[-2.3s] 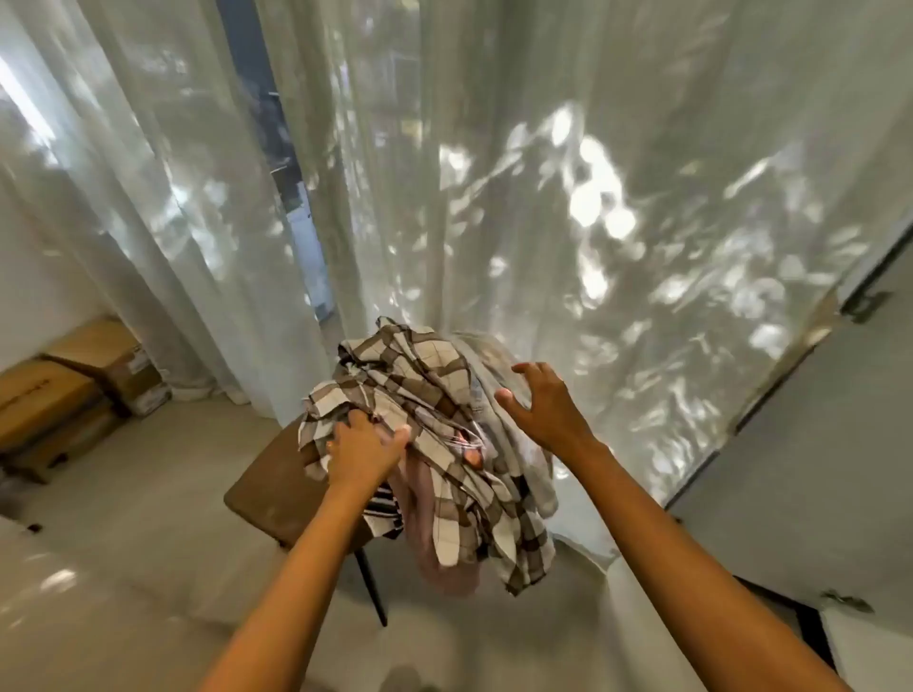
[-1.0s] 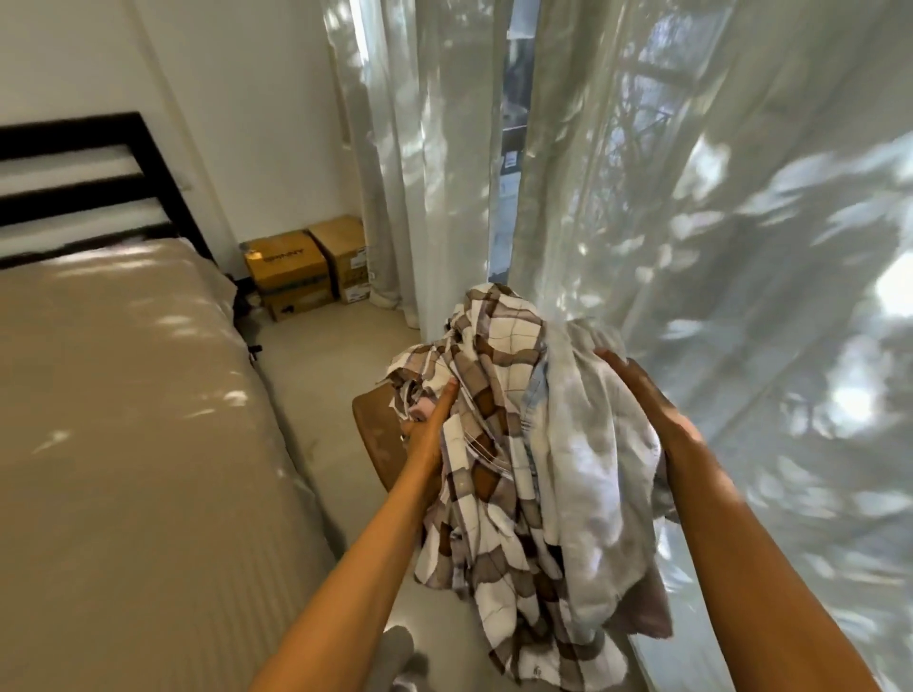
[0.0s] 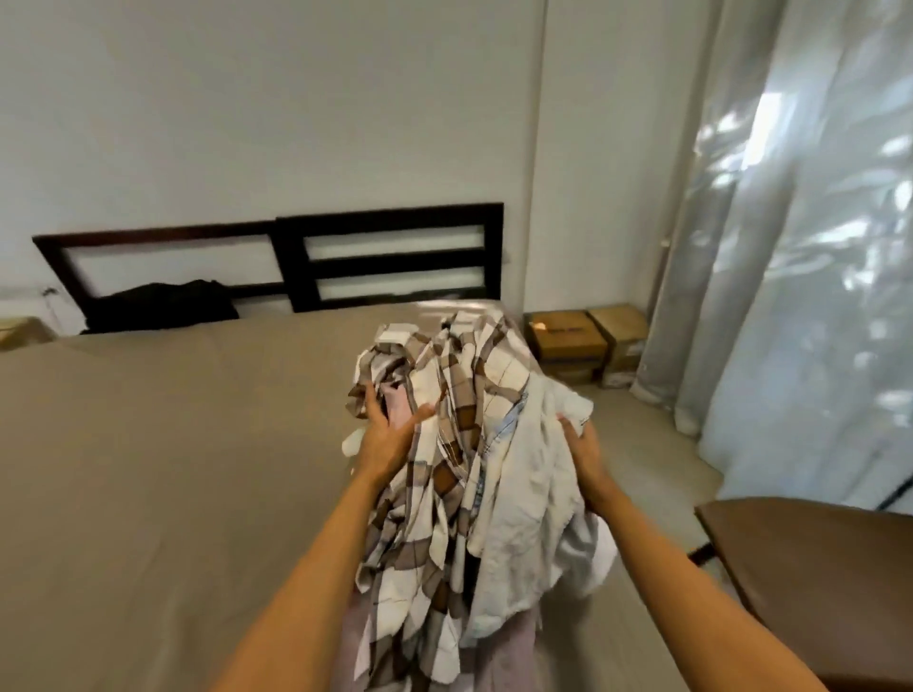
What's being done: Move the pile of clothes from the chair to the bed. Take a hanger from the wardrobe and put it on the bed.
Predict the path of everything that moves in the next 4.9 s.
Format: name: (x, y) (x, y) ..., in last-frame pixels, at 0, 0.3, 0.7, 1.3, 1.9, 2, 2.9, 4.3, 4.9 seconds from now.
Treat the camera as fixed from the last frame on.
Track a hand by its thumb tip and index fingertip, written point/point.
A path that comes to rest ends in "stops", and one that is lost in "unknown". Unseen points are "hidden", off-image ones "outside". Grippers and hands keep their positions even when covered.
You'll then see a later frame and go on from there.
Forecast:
pile of clothes: (471, 478) (439, 512) (454, 491) stops
light blue plaid shirt: (528, 499) (467, 533) (511, 515) stops
left hand: (436, 396)/(371, 373) (443, 553)/(421, 517) (487, 506)/(468, 475) unknown
right hand: (547, 411)/(564, 402) (440, 539)/(461, 487) (494, 502)/(508, 462) unknown

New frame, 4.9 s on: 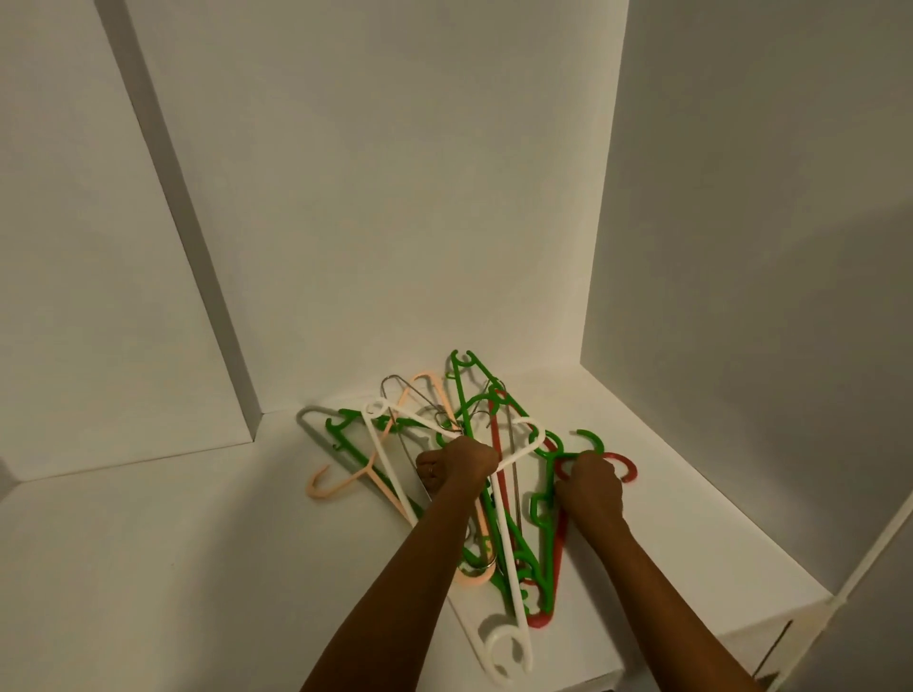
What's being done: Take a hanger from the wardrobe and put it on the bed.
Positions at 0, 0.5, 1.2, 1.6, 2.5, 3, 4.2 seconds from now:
bunch of colored hangers: (471, 492) (475, 481) (503, 467) (585, 480) hidden hidden hidden
left hand: (480, 456)/(472, 460) (492, 449)/(487, 454) (519, 445)/(523, 449) (592, 445)/(594, 434) unknown
right hand: (566, 477)/(566, 481) (556, 484)/(565, 485) (533, 441)/(516, 464) (649, 452)/(620, 475) unknown

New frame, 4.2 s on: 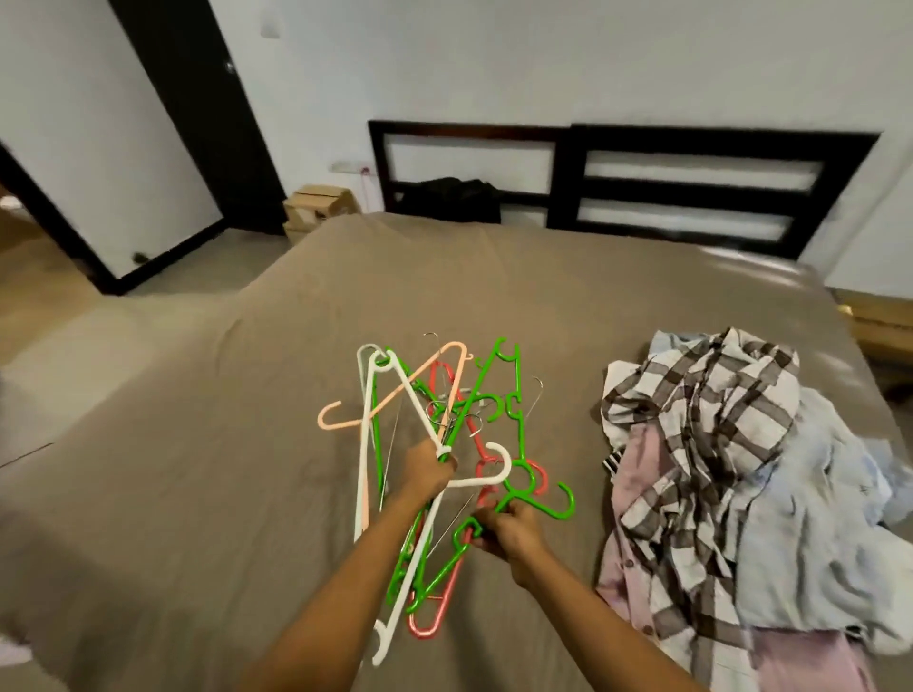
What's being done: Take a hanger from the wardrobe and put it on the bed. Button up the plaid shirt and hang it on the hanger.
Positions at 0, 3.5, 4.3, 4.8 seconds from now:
pile of clothes: (749, 492) (750, 419) (764, 453) (750, 463)
bunch of colored hangers: (442, 471) (430, 442) stops
light blue plaid shirt: (813, 528) (801, 492) (837, 626) (779, 657)
left hand: (453, 456)/(444, 456) (694, 428)/(727, 423) (825, 557)/(791, 501) (762, 533)/(768, 518)
right hand: (478, 519)/(481, 516) (890, 423)/(879, 419) outside/(912, 663) (836, 663)/(849, 625)

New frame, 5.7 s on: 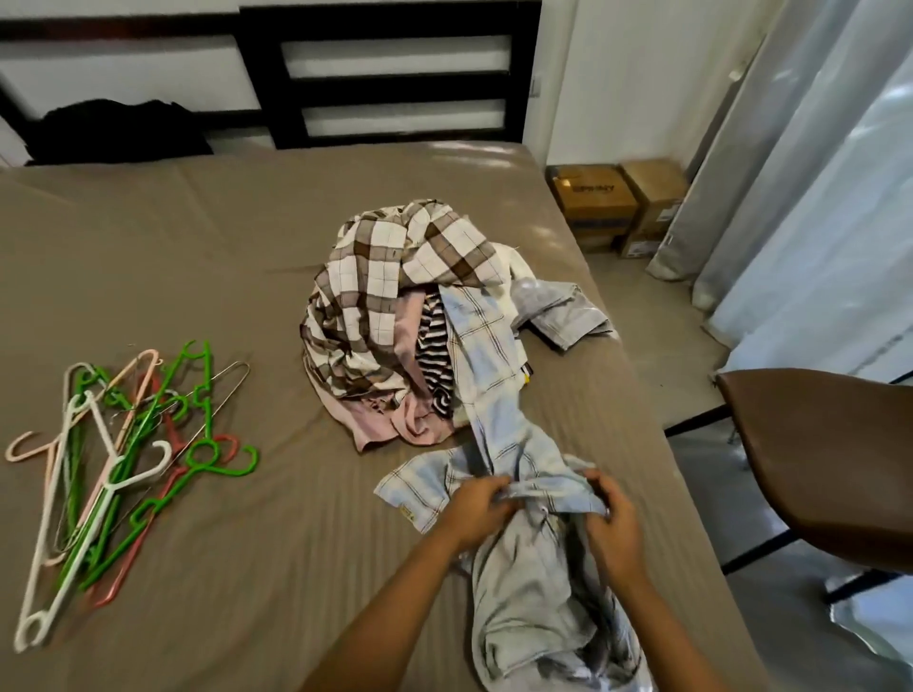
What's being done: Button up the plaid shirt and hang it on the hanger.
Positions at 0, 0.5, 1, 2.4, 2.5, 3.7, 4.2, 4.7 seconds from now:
light blue plaid shirt: (531, 535) (537, 567) hidden outside outside (441, 490) (419, 507) (423, 526)
left hand: (529, 500)/(520, 490) (477, 450)/(461, 423) unknown
right hand: (573, 495)/(570, 478) (571, 475)/(556, 444) outside/(414, 556) (592, 654)/(588, 673) (623, 538)/(616, 557) (502, 552)/(523, 525) (517, 586)/(519, 559) (497, 650)/(515, 625)

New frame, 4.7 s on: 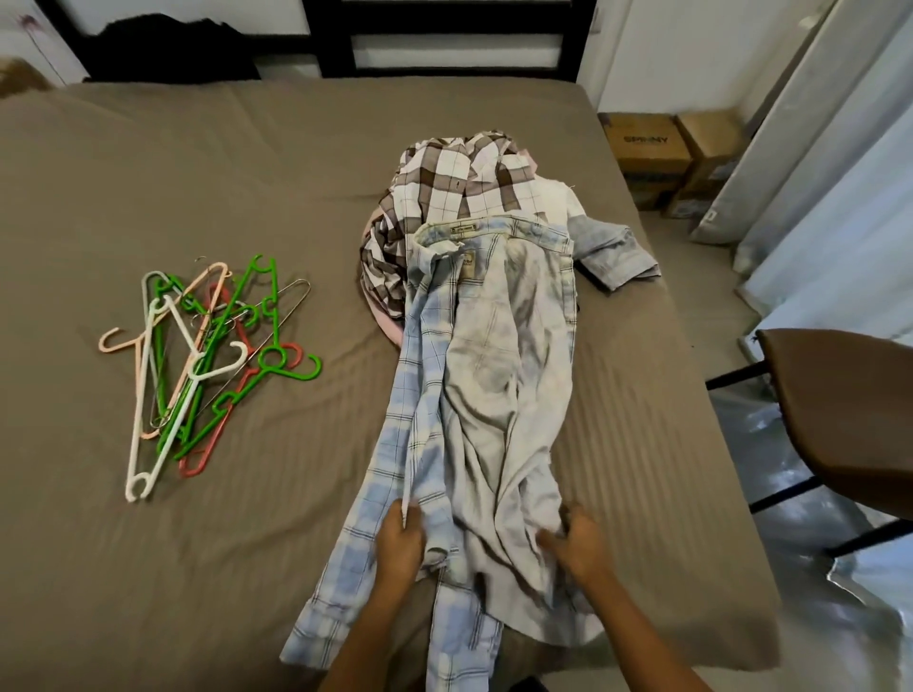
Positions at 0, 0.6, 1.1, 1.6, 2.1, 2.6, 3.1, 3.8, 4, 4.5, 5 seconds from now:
light blue plaid shirt: (478, 428) (495, 449) (480, 449) (474, 447) (473, 446) (473, 451) (475, 464) (471, 481) (472, 481) (468, 488) (468, 492)
left hand: (418, 499)/(426, 514) (407, 542)/(394, 514) (397, 597)/(406, 551) (436, 609)/(441, 598) (465, 582)/(438, 587) (453, 559)/(470, 555) (451, 560)/(474, 561) (487, 553)/(474, 535) (487, 566)/(476, 542) (507, 560)/(458, 520) (492, 559)/(481, 545)
right hand: (539, 536)/(555, 519) (704, 539)/(704, 540) (532, 568)/(548, 561) (517, 560)/(533, 578) (505, 577)/(510, 577) (517, 556)/(518, 556) (504, 561)/(501, 565) (491, 569)/(490, 568) (500, 571)/(499, 565) (498, 574)/(498, 568) (496, 569)/(491, 569)

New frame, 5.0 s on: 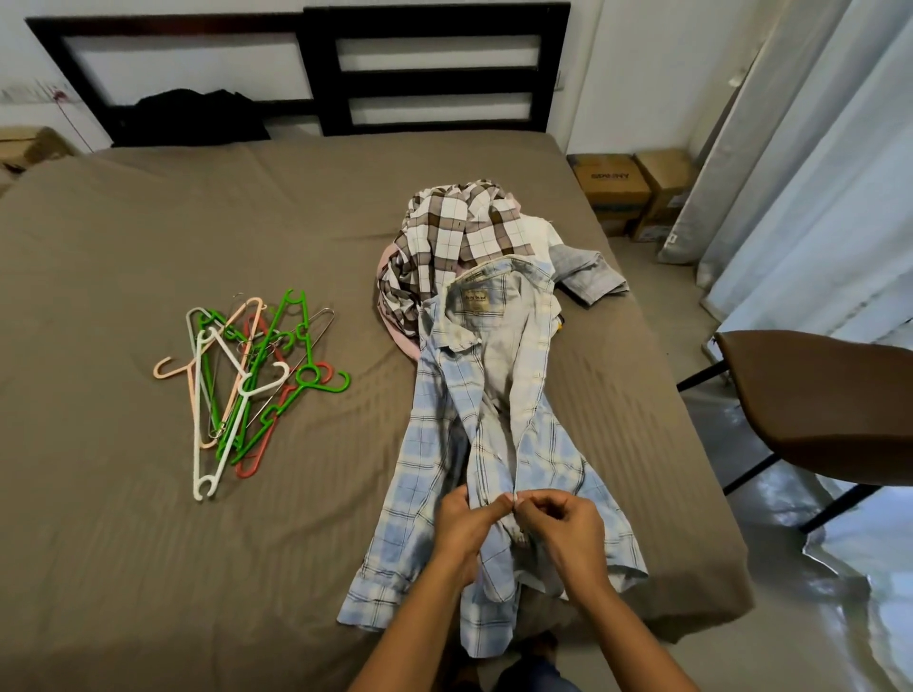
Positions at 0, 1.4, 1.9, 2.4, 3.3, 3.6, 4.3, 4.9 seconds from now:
light blue plaid shirt: (492, 449) (494, 459) (493, 473) (488, 467) (483, 472) (491, 468) (489, 474) (489, 478)
left hand: (514, 499)/(504, 491) (530, 526)/(501, 523) (514, 512)/(505, 518) (475, 455)/(475, 462) (520, 499)/(511, 500) (530, 475)/(527, 468) (528, 482)/(518, 476) (519, 493)/(519, 499)
right hand: (518, 500)/(515, 499) (517, 546)/(515, 543) (504, 500)/(517, 501) (536, 458)/(539, 457) (562, 467)/(563, 478) (554, 480)/(560, 474) (538, 487)/(541, 478) (534, 508)/(527, 500)

